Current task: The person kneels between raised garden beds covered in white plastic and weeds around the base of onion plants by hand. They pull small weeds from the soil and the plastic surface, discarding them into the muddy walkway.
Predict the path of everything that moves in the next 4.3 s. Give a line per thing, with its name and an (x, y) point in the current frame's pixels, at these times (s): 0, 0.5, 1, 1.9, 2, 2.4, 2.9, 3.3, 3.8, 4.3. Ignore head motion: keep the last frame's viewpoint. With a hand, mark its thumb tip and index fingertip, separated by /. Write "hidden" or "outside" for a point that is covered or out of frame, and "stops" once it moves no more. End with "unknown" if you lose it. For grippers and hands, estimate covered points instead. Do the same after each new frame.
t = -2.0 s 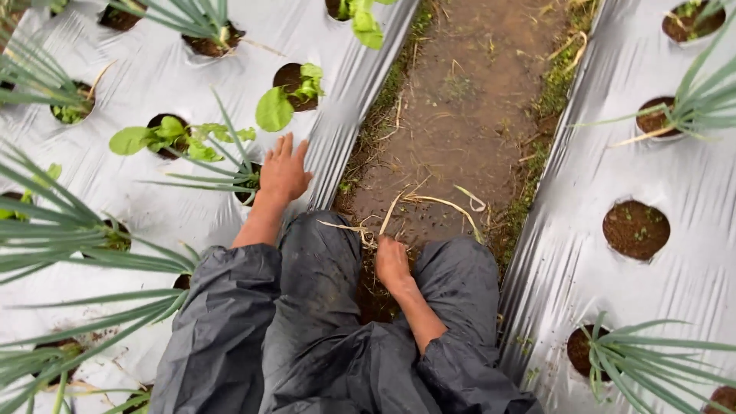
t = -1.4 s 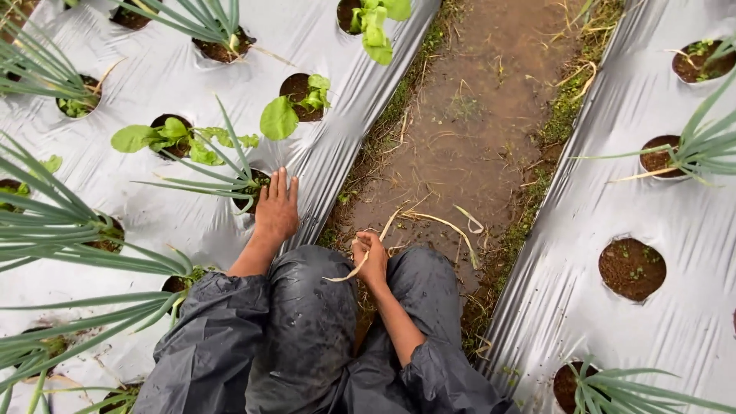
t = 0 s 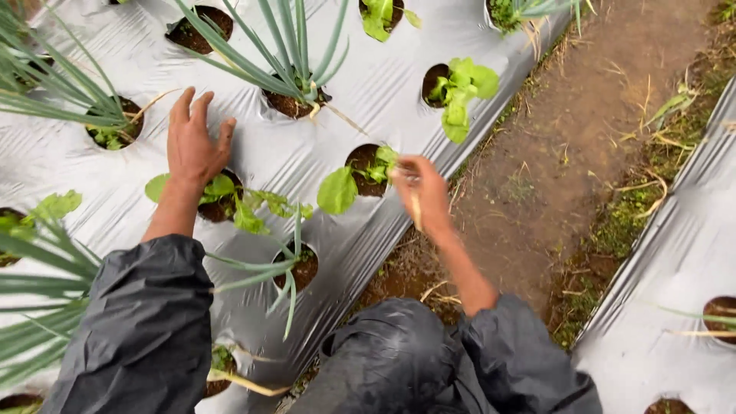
bunch of dried onion leaves: (414, 205) (334, 168) (342, 174) (340, 180) (326, 179) (300, 166) (418, 212) (447, 254) (478, 257) (478, 257)
left hand: (230, 121)/(209, 93) (243, 120)/(222, 91) (240, 119)/(224, 91) (240, 123)/(223, 95) (240, 124)/(223, 95) (239, 124)/(223, 95) (236, 124)/(227, 94) (231, 118)/(226, 106) (222, 147)/(203, 109) unknown
right hand: (388, 175)/(396, 160) (306, 100)/(311, 94) (317, 95)/(315, 91) (309, 140)/(308, 139) (302, 144)/(292, 134) (271, 122)/(271, 84) (409, 182)/(422, 160) (473, 268)/(474, 259) (584, 257)/(584, 238) (690, 311)/(689, 302)

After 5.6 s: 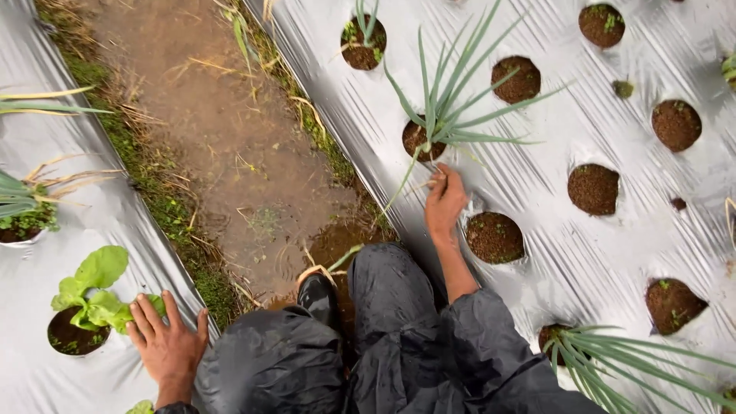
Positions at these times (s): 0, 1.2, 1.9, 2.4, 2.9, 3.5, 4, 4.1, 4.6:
thin dried onion leaf: (432, 175) (405, 145) (265, 204) (211, 152) (211, 152) (211, 152) (211, 152) (211, 152) hidden
handful of wilted leaves and weeds: hidden (37, 91) (37, 91) (37, 91) (37, 91) (37, 91) (37, 91) (37, 91) (12, 104)
left hand: (206, 310)/(164, 291) (208, 309)/(166, 288) (206, 308)/(161, 289) (208, 308)/(158, 285) (213, 300)/(170, 282) (209, 297)/(178, 280) (206, 291)/(197, 278) (202, 292)/(194, 279) (199, 300)/(174, 285)
right hand: (445, 175)/(439, 163) (406, 133)/(406, 133) (284, 204)/(281, 204) (245, 182)/(250, 164) (203, 140)/(207, 131) (97, 120)/(97, 115) (80, 163)/(71, 149) (83, 161)/(82, 148) outside

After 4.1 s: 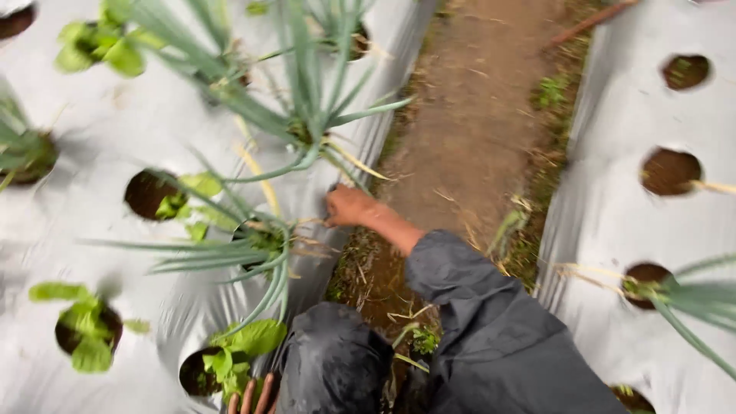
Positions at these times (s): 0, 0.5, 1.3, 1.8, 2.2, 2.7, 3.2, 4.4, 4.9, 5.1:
handful of wilted leaves and weeds: (359, 163) (332, 153) (339, 152) (343, 145) (339, 158) (372, 182) (362, 141) (328, 177) (360, 180) (373, 181)
left hand: (285, 397)/(290, 376) (279, 411)/(279, 385) (172, 193)/(126, 177) (165, 193)/(128, 177) stops
right hand: (325, 227)/(333, 213) (324, 158)/(337, 157) (343, 148)/(342, 155) (331, 149)/(331, 143) (325, 159)/(332, 154) (331, 165)/(319, 147) (350, 137)/(356, 145) (328, 163)/(319, 144) (311, 163)/(296, 125) (310, 164)/(296, 127)

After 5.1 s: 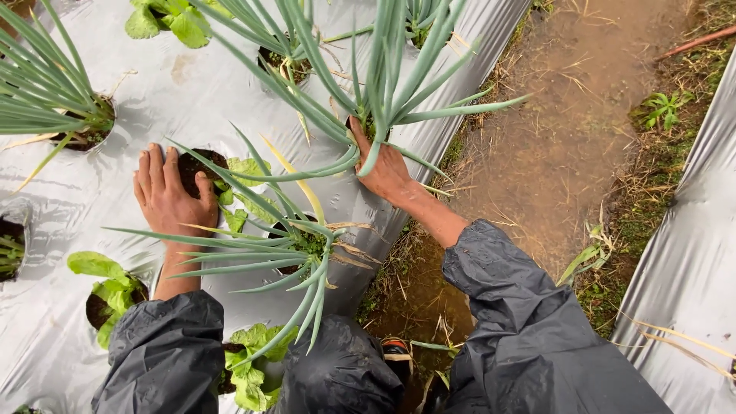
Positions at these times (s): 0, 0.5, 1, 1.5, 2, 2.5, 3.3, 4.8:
handful of wilted leaves and weeds: (428, 187) (423, 176) (381, 175) (406, 165) (404, 164) (402, 163) (401, 142) (352, 244)
right hand: (362, 159)/(353, 116) (366, 155)/(356, 131) (385, 164)/(383, 160) (387, 153)/(388, 158) (354, 153)/(366, 166) (399, 160)/(398, 159) (403, 146)/(392, 143) (339, 233)/(329, 231)

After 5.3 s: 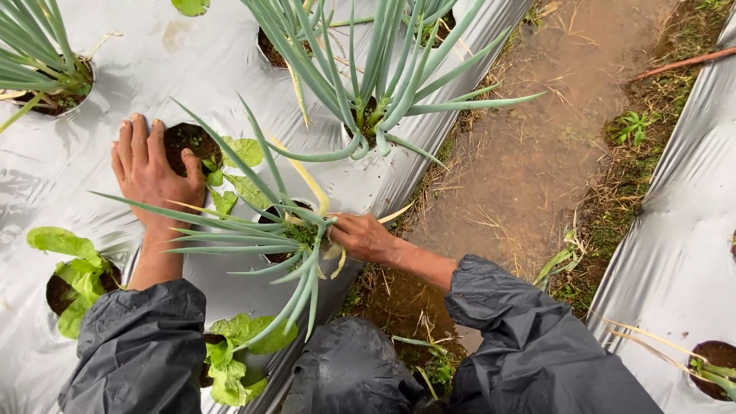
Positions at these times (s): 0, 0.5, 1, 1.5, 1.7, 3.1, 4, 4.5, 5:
handful of wilted leaves and weeds: (335, 251) (337, 249) (336, 246) (331, 250) (332, 243) (331, 232) (331, 218) (330, 225) (316, 218)
right hand: (332, 226)/(330, 228) (331, 238)/(330, 230) (334, 228)/(335, 227) (339, 224)/(322, 223) (333, 229)/(331, 225) (345, 234)/(326, 227) (333, 234)/(321, 220) (325, 237)/(317, 218) (327, 238)/(330, 232)

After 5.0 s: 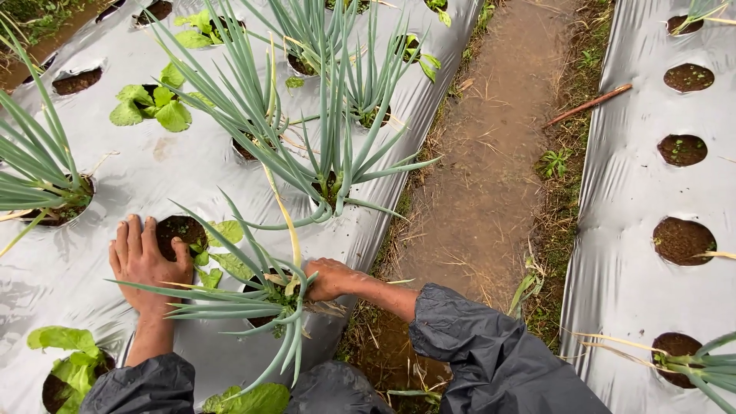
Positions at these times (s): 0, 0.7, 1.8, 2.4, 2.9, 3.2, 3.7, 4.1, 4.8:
handful of wilted leaves and weeds: (294, 282) (327, 256) (283, 259) (283, 269) (289, 273) (286, 274) (304, 278) (302, 275) (284, 277)
right hand: (307, 299)/(309, 293) (322, 259)/(312, 266) (273, 274)/(290, 276) (290, 279)/(293, 282) (287, 304)/(288, 300) (291, 290)/(302, 281) (310, 289)/(301, 287) (298, 284)/(293, 288) (290, 283)/(279, 279)

